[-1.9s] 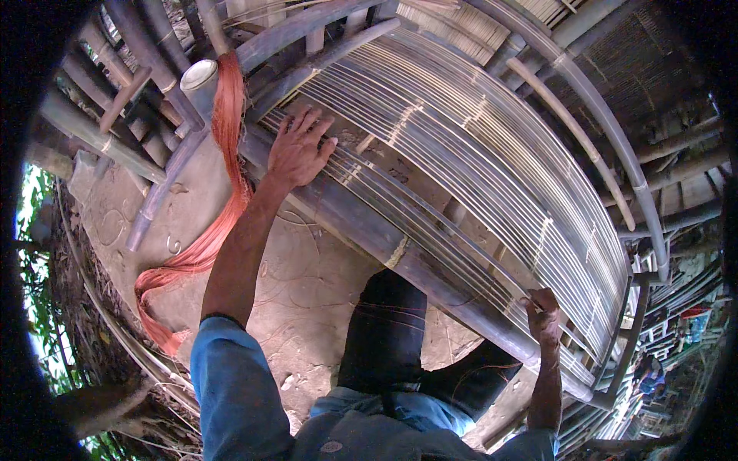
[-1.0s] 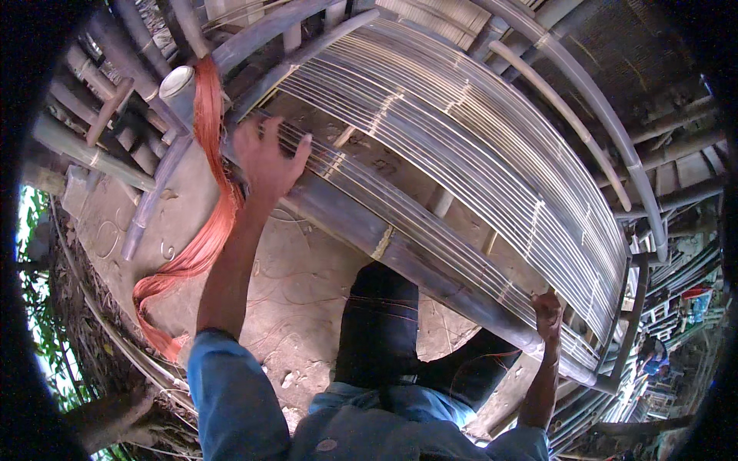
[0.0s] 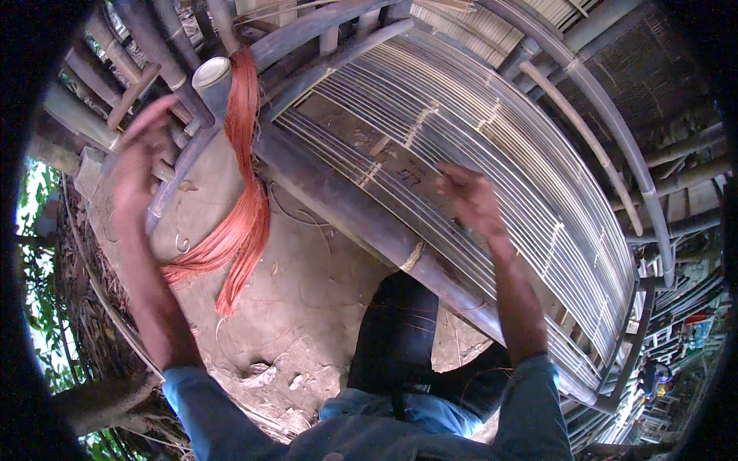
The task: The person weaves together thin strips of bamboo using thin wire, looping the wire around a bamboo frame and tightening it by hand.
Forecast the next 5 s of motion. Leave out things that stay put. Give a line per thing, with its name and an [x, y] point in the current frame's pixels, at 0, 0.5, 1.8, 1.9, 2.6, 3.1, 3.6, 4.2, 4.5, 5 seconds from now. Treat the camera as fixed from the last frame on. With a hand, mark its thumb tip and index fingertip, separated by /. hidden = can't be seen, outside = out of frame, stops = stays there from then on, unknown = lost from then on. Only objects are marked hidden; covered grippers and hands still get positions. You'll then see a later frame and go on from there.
thin copper wire strand: [311, 144] [373, 159] [357, 178] [321, 178] [352, 164] [318, 178] [328, 164] [330, 161] [332, 160] hidden
thin copper wire strand: hidden hidden hidden hidden hidden hidden hidden [448, 225] [474, 293] [477, 275]
left hand: [159, 132]/[168, 105] [372, 151]/[364, 139] [173, 218]/[163, 220] [158, 254]/[148, 265] [116, 328]/[116, 330] [211, 238]/[201, 225] [273, 176]/[284, 182] [215, 201]/[218, 195] [384, 300]/[383, 270] [279, 232]/[296, 205]
right hand: [444, 185]/[439, 172] [381, 160]/[378, 155] [369, 144]/[368, 143] [342, 156]/[341, 152] [403, 177]/[405, 169] [401, 186]/[406, 188] [400, 184]/[408, 184] [472, 226]/[474, 220] [529, 296]/[526, 298] [517, 288]/[512, 282]

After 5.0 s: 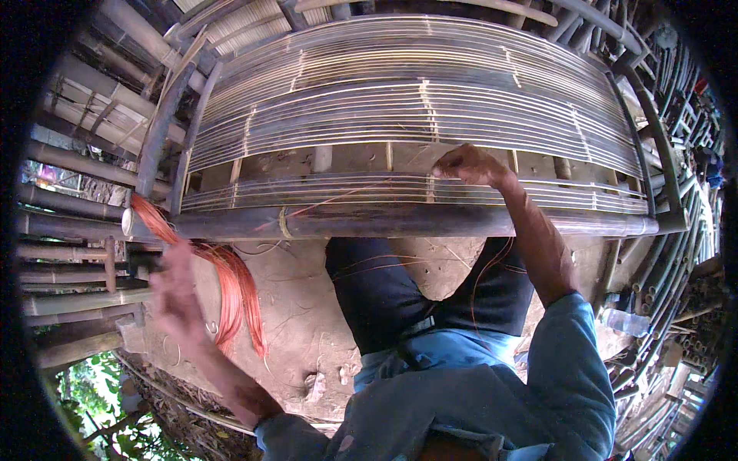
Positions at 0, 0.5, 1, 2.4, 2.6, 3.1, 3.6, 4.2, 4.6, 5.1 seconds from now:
thin copper wire strand: [340, 196] [382, 167] [406, 156] [383, 182] [383, 184] [348, 206] [361, 248] [479, 245] stops
thin copper wire strand: [484, 271] [484, 271] [484, 271] [484, 271] [484, 271] [484, 271] [484, 271] [484, 271] [528, 245] [463, 162]
left hand: [172, 273]/[171, 255] [355, 161]/[360, 159] [378, 149]/[375, 115] [346, 211]/[321, 208] [365, 207]/[356, 207] [259, 258]/[288, 276] [326, 303]/[327, 325] [417, 275]/[404, 261] [526, 259]/[521, 269] [362, 156]/[350, 159]
right hand: [437, 170]/[437, 167] [391, 169]/[381, 164] [427, 150]/[418, 151] [427, 171]/[430, 169] [429, 173]/[437, 169] [430, 170]/[443, 175] [366, 253]/[389, 234] [522, 194]/[523, 179] [542, 216]/[548, 188] [539, 176]/[534, 168]

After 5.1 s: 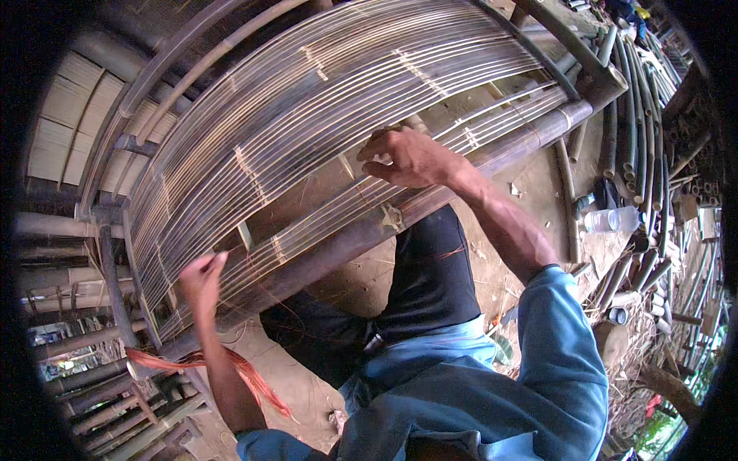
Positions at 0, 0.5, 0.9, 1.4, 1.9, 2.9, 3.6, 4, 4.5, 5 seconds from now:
thin copper wire strand: [294, 207] [358, 170] [370, 162] [431, 235] [418, 297] [377, 181] [398, 215] [413, 238] [466, 232] [466, 232]
left hand: [222, 256]/[220, 260] [332, 178]/[327, 173] [318, 178]/[313, 185] [357, 224]/[337, 178] [214, 324]/[207, 330] [341, 182]/[335, 181] [355, 184]/[345, 197] [348, 187]/[341, 203] [331, 195]/[322, 212] [334, 193]/[326, 202]
right hand: [369, 170]/[362, 164] [350, 175]/[342, 160] [446, 145]/[431, 145] [577, 387]/[549, 312] [509, 312]/[515, 305] [378, 202]/[383, 189] [387, 185]/[413, 211] [359, 274]/[374, 264] [500, 87]/[513, 84] [516, 112]/[526, 100]

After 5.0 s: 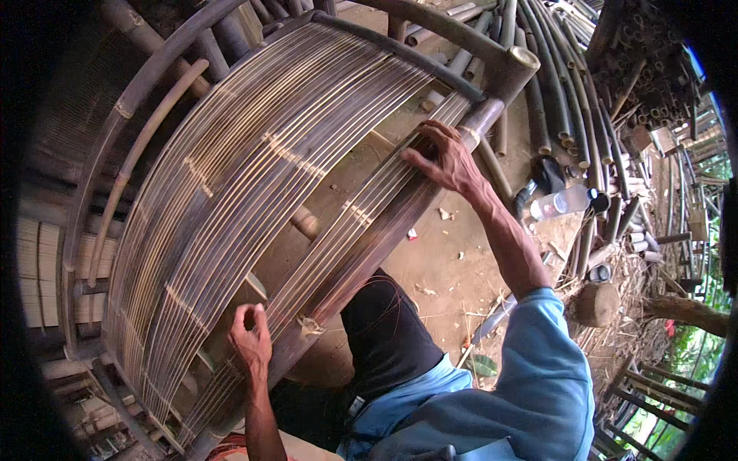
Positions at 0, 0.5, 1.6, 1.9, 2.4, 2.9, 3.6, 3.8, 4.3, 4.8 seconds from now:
thin copper wire strand: [409, 164] [387, 191] [395, 159] [403, 156] [427, 141] [413, 214] [424, 161] [413, 164] [409, 158] [416, 167]
left hand: [260, 305]/[258, 311] [407, 243]/[395, 220] [379, 157]/[372, 154] [384, 160]/[385, 164] [376, 171]/[368, 175] [384, 167]/[378, 173] [386, 163]/[383, 175] [394, 163]/[390, 173] [397, 162]/[391, 171] [392, 162]/[387, 175]
right hand: [411, 151]/[421, 128] [395, 183]/[403, 185] [395, 145]/[386, 145] [434, 124]/[426, 123] [680, 257]/[676, 231] [680, 320]/[672, 317] [463, 156]/[471, 136] [421, 160]/[429, 152] [455, 112]/[442, 131] [432, 185]/[462, 214]

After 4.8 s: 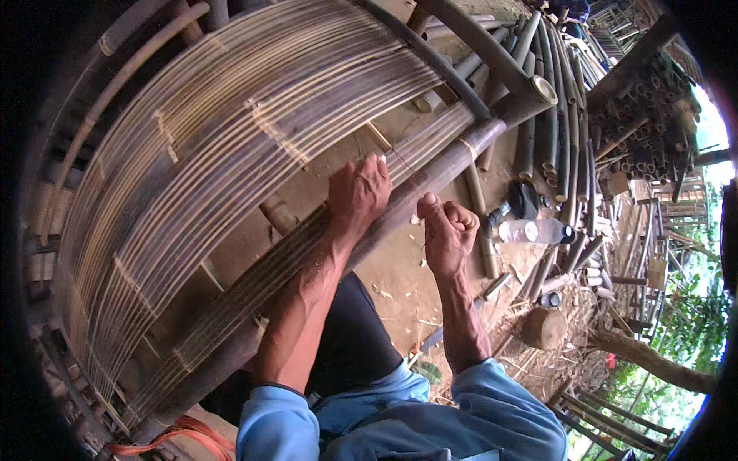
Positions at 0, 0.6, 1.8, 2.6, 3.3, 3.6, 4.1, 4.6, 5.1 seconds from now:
long thin bamboo strip: [224, 240] [222, 248] [261, 242] [232, 279] [232, 279] [232, 279] [232, 279] [241, 271] [240, 270]
thin copper wire strand: [408, 171] [408, 174] [394, 156] [451, 164] [316, 279] [413, 311] [288, 303] [299, 223] [348, 189]
left hand: [382, 158]/[373, 171] [305, 165]/[303, 160] [288, 187]/[281, 191] [463, 214]/[460, 182] [525, 399]/[568, 344] [255, 318]/[244, 330] [155, 439]/[135, 424] [213, 293]/[209, 294] [200, 300]/[200, 306]
right hand: [424, 197]/[448, 232] [427, 200]/[426, 220] [412, 125]/[405, 117] [514, 132]/[493, 123] [521, 365]/[529, 318] [477, 315]/[478, 307] [466, 247]/[461, 238] [347, 156]/[349, 143] [407, 118]/[417, 116]

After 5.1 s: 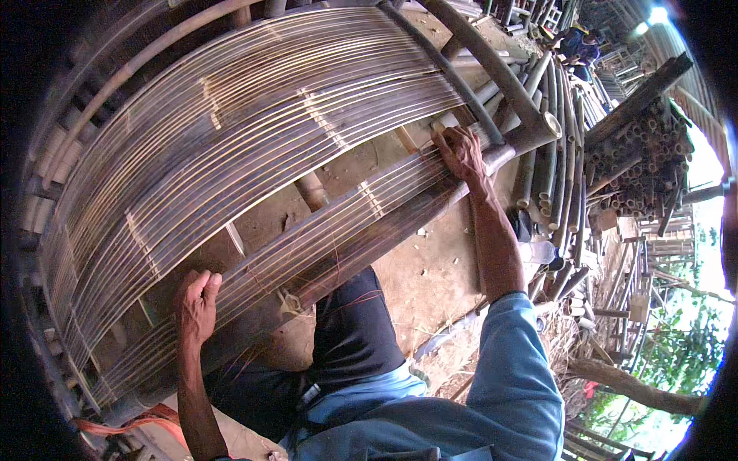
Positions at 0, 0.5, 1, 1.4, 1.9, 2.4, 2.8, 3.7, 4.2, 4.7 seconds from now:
long thin bamboo strip: [259, 251] [273, 245] [272, 245] [269, 246] [239, 258] stops
thin copper wire strand: [338, 265] [338, 265] [338, 265] [338, 265] [338, 265] [338, 265] [304, 271] [256, 363] [219, 392] [249, 229]
thin copper wire strand: [377, 191] [429, 168] [431, 167] [433, 162] [439, 185] [444, 174] hidden hidden hidden hidden
left hand: [214, 273]/[209, 281] [349, 193]/[344, 178] [410, 155]/[408, 166] [414, 174]/[410, 174] [421, 174]/[407, 165] [287, 269]/[263, 282] [279, 255]/[272, 268] [222, 373]/[209, 359] outside [224, 248]/[223, 248]
right hand: [436, 136]/[443, 137] [432, 180]/[443, 173] [452, 153]/[444, 152] [482, 141]/[478, 154] [477, 189]/[468, 190] [459, 224]/[464, 222] [320, 276]/[322, 270] [348, 378]/[319, 357] [297, 393]/[295, 378] [268, 222]/[262, 215]

